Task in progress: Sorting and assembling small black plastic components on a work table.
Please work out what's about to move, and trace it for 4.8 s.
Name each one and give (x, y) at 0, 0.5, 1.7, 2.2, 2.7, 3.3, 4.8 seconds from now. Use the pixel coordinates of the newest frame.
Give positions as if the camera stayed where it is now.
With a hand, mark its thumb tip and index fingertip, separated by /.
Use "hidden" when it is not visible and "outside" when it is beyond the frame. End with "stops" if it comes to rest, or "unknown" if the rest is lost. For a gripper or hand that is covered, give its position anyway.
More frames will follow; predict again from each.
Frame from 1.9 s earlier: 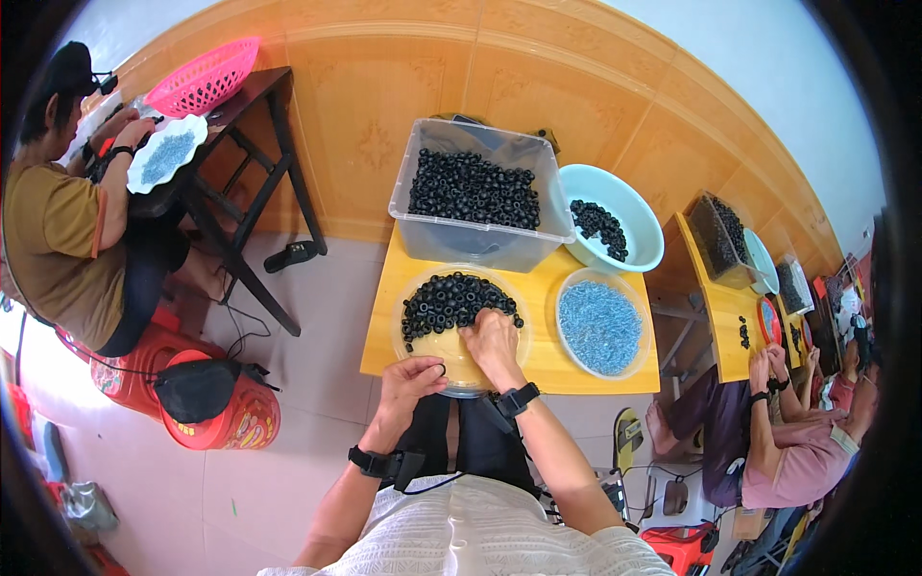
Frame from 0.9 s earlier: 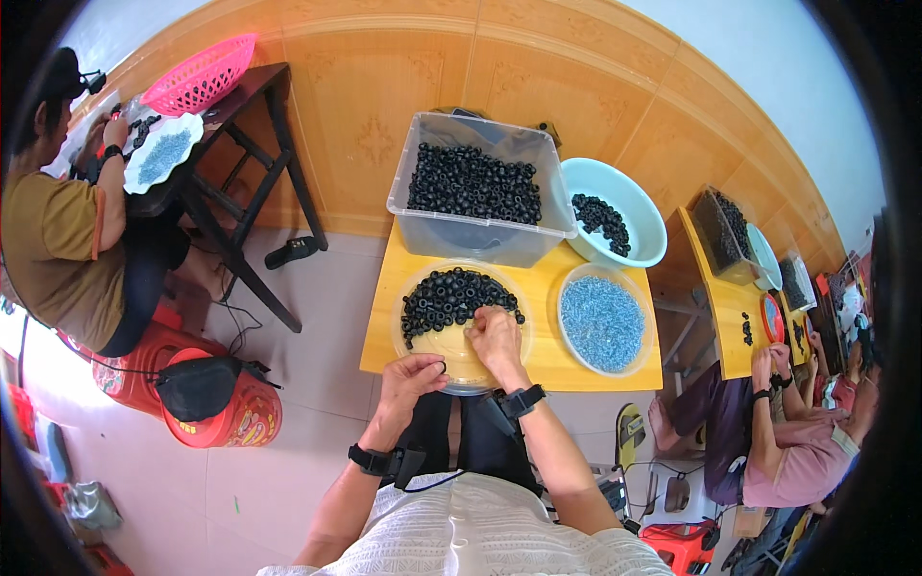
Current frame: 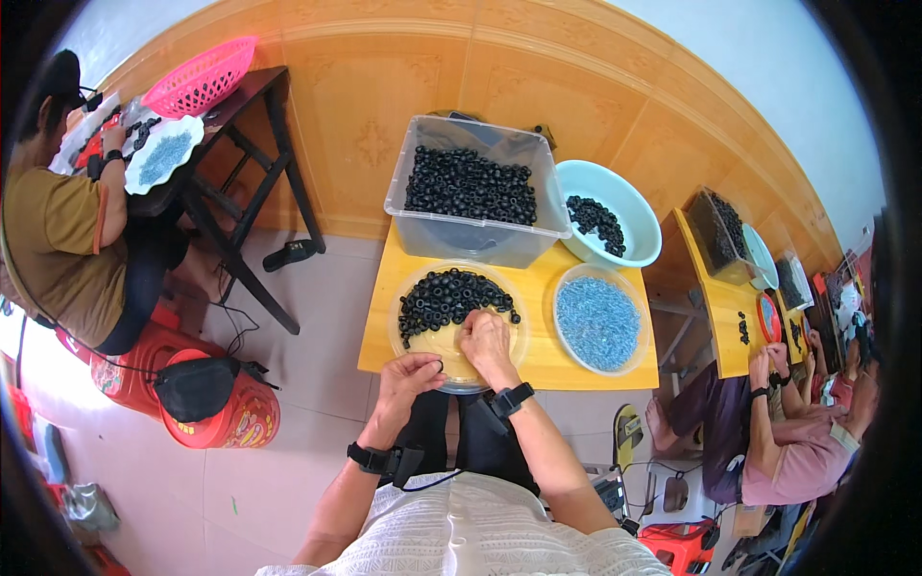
black plastic ring: (439, 366) (435, 363) (437, 351) (384, 354) (380, 356) hidden (442, 359)
tiny dark plastic insert: hidden hidden hidden hidden (447, 334) (411, 351) (461, 349)
left hand: (436, 364)/(438, 359) (427, 362)/(432, 354) (429, 355)/(431, 343) (378, 357)/(380, 344) (371, 360)/(376, 346) unknown
right hand: (467, 328)/(468, 327) (461, 333)/(458, 337) (466, 344)/(464, 339) (474, 355)/(466, 353) (452, 339)/(442, 328) (423, 353)/(416, 345) (471, 351)/(467, 340)

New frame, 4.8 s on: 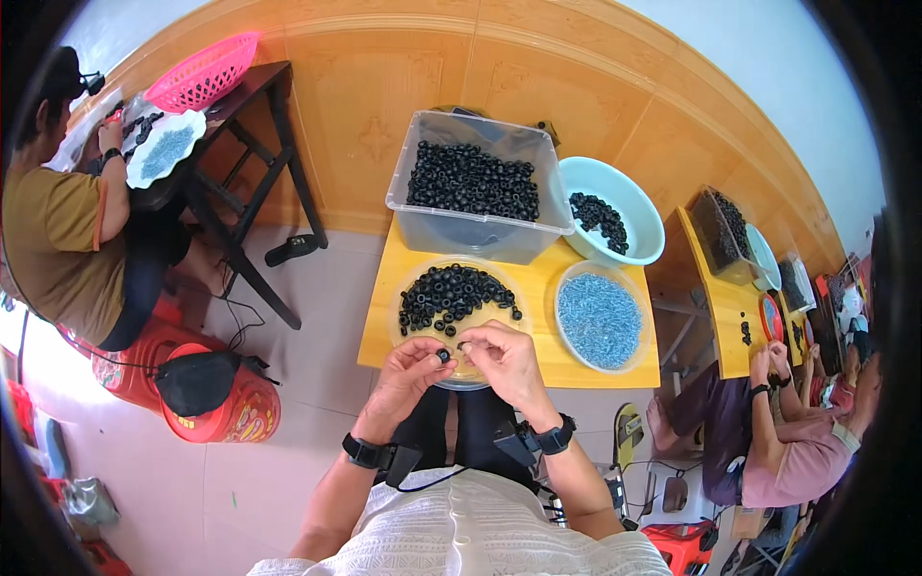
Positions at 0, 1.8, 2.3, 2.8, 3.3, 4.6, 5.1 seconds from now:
black plastic ring: (442, 354) (447, 345) (451, 349) (457, 355) (598, 253) hidden hidden
left hand: (435, 358)/(439, 345) (450, 352)/(439, 342) (446, 350)/(444, 343) (450, 355)/(461, 361) (433, 349)/(443, 350) (428, 358)/(435, 356) (427, 351)/(434, 350)
right hand: (471, 347)/(467, 335) (459, 347)/(460, 345) (454, 357)/(460, 348) (462, 362)/(468, 356) (595, 265)/(601, 250) unknown

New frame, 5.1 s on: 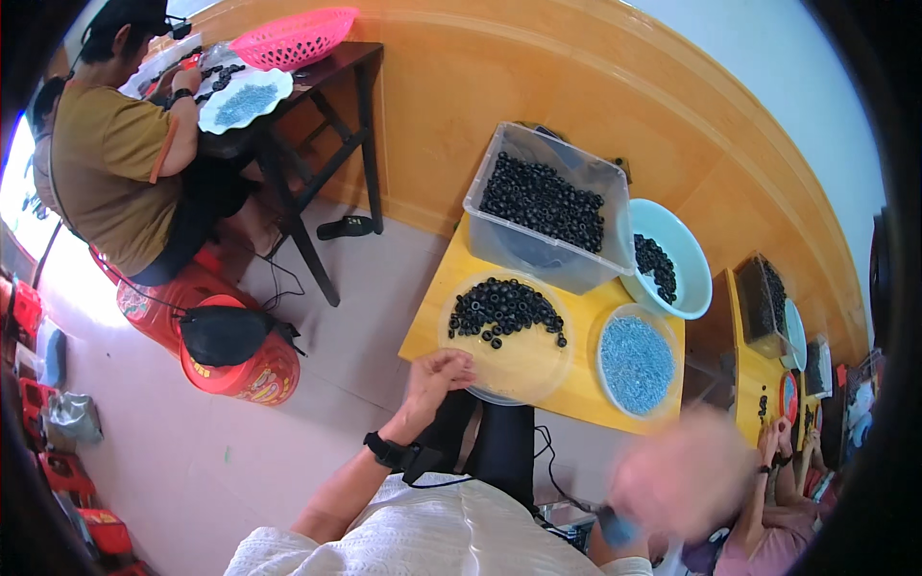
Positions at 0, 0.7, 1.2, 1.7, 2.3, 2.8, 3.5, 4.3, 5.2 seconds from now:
left hand: (462, 358)/(469, 358) (437, 359)/(429, 339) (442, 356)/(438, 341) (486, 391)/(490, 375) (490, 385)/(497, 372) (493, 363)/(496, 352) (473, 382)/(478, 371) (472, 375)/(476, 368) (470, 370)/(474, 365)
right hand: (620, 486)/(615, 485) (488, 380)/(463, 369) (536, 381)/(528, 378) (520, 387)/(517, 384) (517, 389)/(506, 377) (522, 366)/(518, 356) (519, 392)/(511, 393) (519, 383)/(515, 375) (503, 370)/(517, 369)

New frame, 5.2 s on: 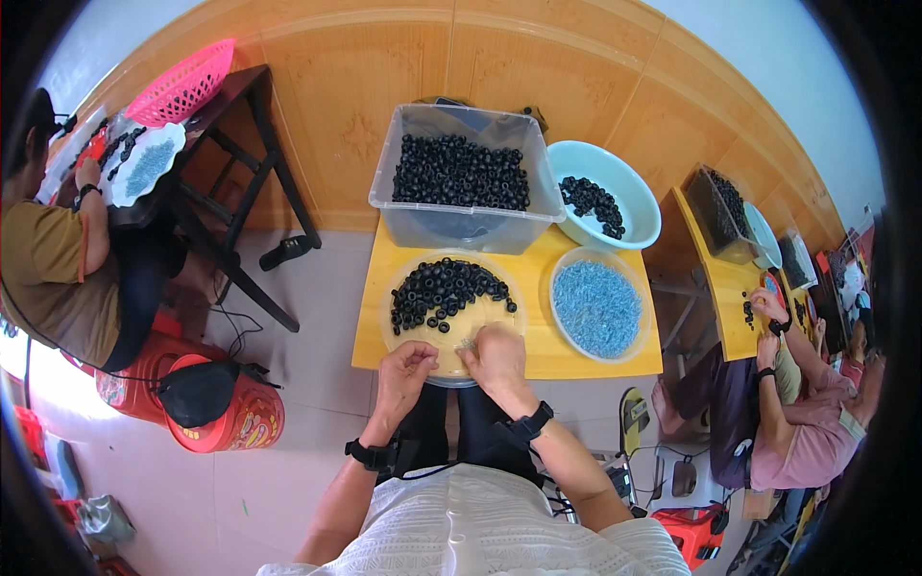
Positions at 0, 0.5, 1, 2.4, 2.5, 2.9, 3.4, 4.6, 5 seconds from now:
black plastic ring: (444, 327) (444, 327) (444, 328) (444, 338) (442, 340) (443, 352) (432, 348) (420, 352) (429, 348)
left hand: (432, 359)/(435, 354) (431, 359)/(434, 353) (436, 333)/(439, 323) (448, 349)/(449, 329) (446, 348)/(448, 331) (439, 356)/(442, 341) (429, 354)/(428, 342) (419, 357)/(417, 345) (427, 354)/(426, 341)
right hand: (466, 350)/(480, 345) (473, 350)/(481, 340) (476, 347)/(479, 341) (492, 335)/(488, 328) (495, 331)/(490, 321) (452, 349)/(451, 342) (451, 358)/(445, 350) (483, 305)/(476, 299) (478, 327)/(470, 319)

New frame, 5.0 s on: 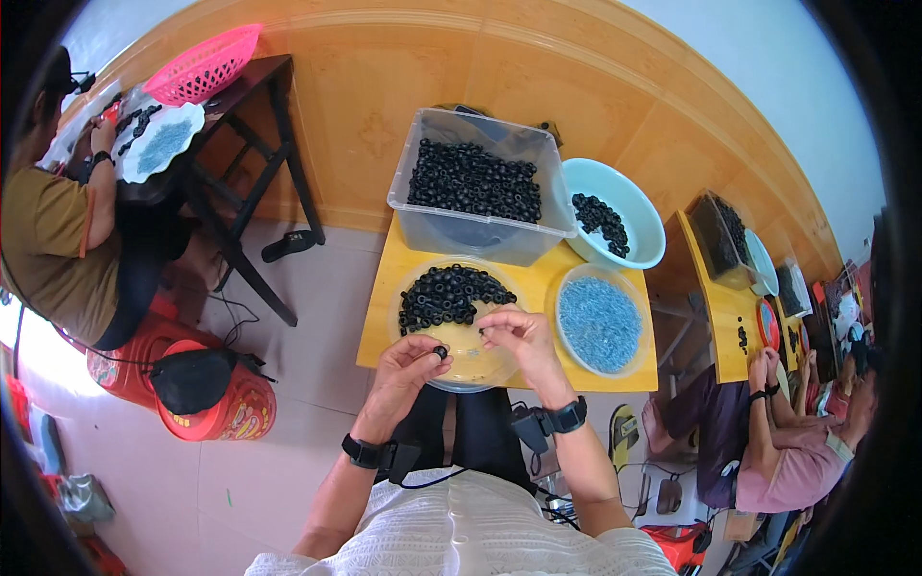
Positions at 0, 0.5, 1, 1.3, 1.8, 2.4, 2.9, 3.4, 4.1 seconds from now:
black plastic ring: (439, 351) (452, 356) (454, 360) (453, 354) (453, 346) (452, 342) (459, 340) (462, 349) hidden
tiny dark plastic insert: (481, 331) (458, 350) hidden hidden hidden hidden hidden hidden hidden
left hand: (435, 357)/(435, 344) (447, 361)/(448, 346) (454, 365)/(450, 349) (458, 361)/(451, 345) (455, 354)/(446, 341) (453, 348)/(444, 338) (447, 342)/(457, 343) (454, 351)/(464, 358) (433, 350)/(441, 350)
right hand: (487, 333)/(480, 325) (470, 350)/(464, 342) (465, 358)/(458, 350) (468, 352)/(466, 338) (465, 352)/(465, 344) (456, 349)/(460, 338) (462, 349)/(463, 328) (465, 360)/(466, 345) (510, 318)/(507, 310)

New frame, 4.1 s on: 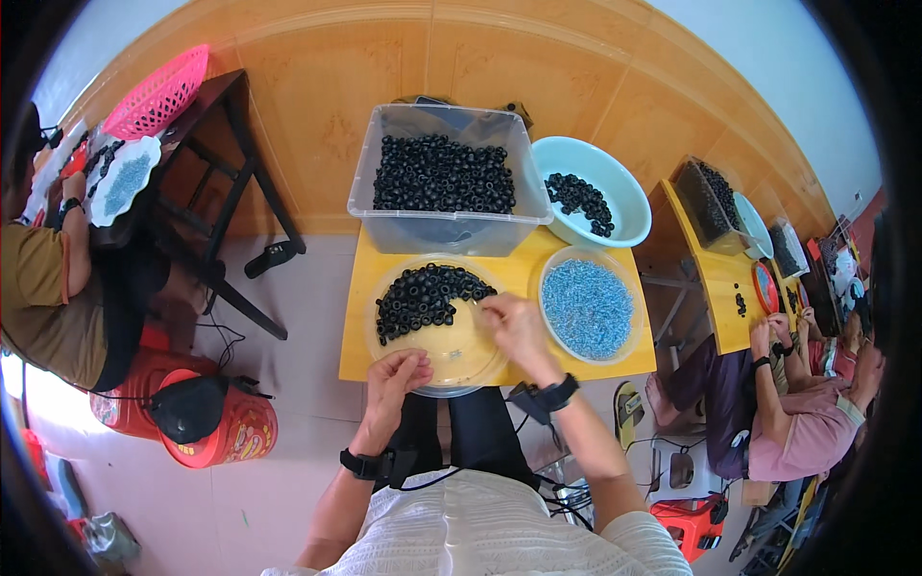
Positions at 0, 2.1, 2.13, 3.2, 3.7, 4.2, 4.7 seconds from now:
right hand: (490, 313)/(487, 305) (457, 356)/(458, 352) (457, 356)/(458, 351) (472, 348)/(477, 339) (461, 352)/(470, 341) (467, 350)/(467, 341) (470, 348)/(470, 342)

